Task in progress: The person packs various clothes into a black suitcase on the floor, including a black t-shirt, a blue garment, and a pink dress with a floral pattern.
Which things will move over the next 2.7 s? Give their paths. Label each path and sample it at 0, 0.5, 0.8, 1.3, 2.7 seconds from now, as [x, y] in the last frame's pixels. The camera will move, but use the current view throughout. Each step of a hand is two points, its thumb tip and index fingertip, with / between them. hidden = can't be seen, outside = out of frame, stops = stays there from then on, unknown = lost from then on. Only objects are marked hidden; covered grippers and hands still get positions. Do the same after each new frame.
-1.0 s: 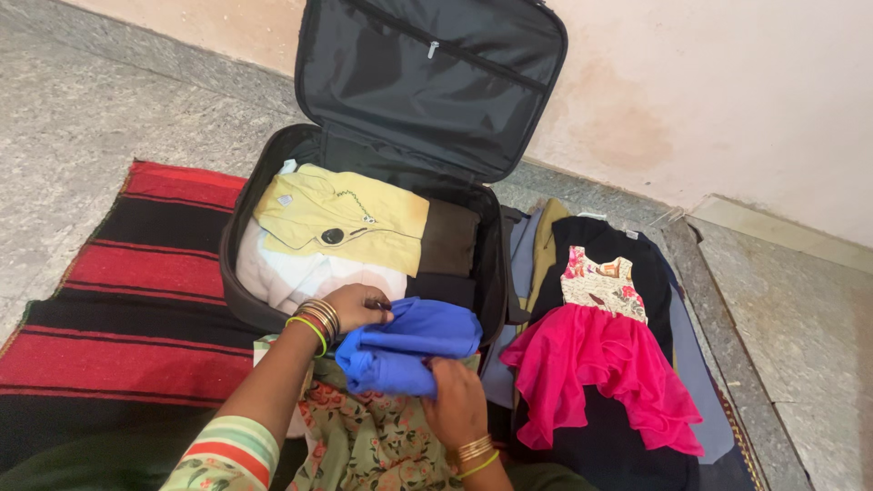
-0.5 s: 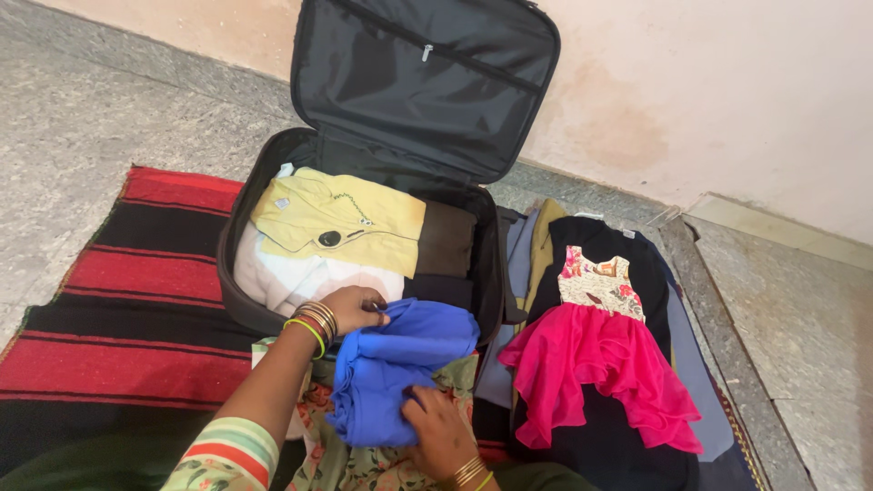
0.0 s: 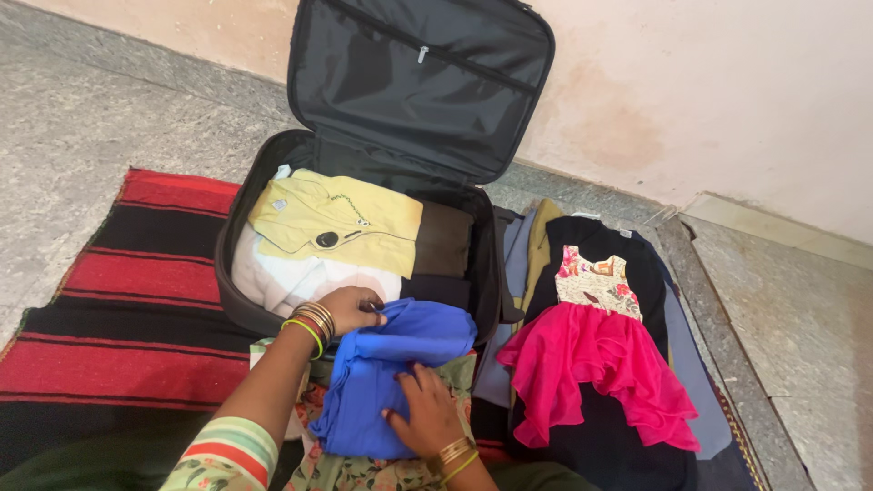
blue garment: [387, 371] [386, 374] [384, 375] [385, 379] [381, 392]
left hand: [383, 323]/[378, 308] [383, 322]/[378, 307] [382, 319]/[378, 307] [382, 318]/[377, 306] [387, 332]/[366, 325]
right hand: [385, 413]/[401, 372] [379, 399]/[403, 364] [385, 410]/[397, 377] [382, 480]/[382, 439] [406, 385]/[425, 360]

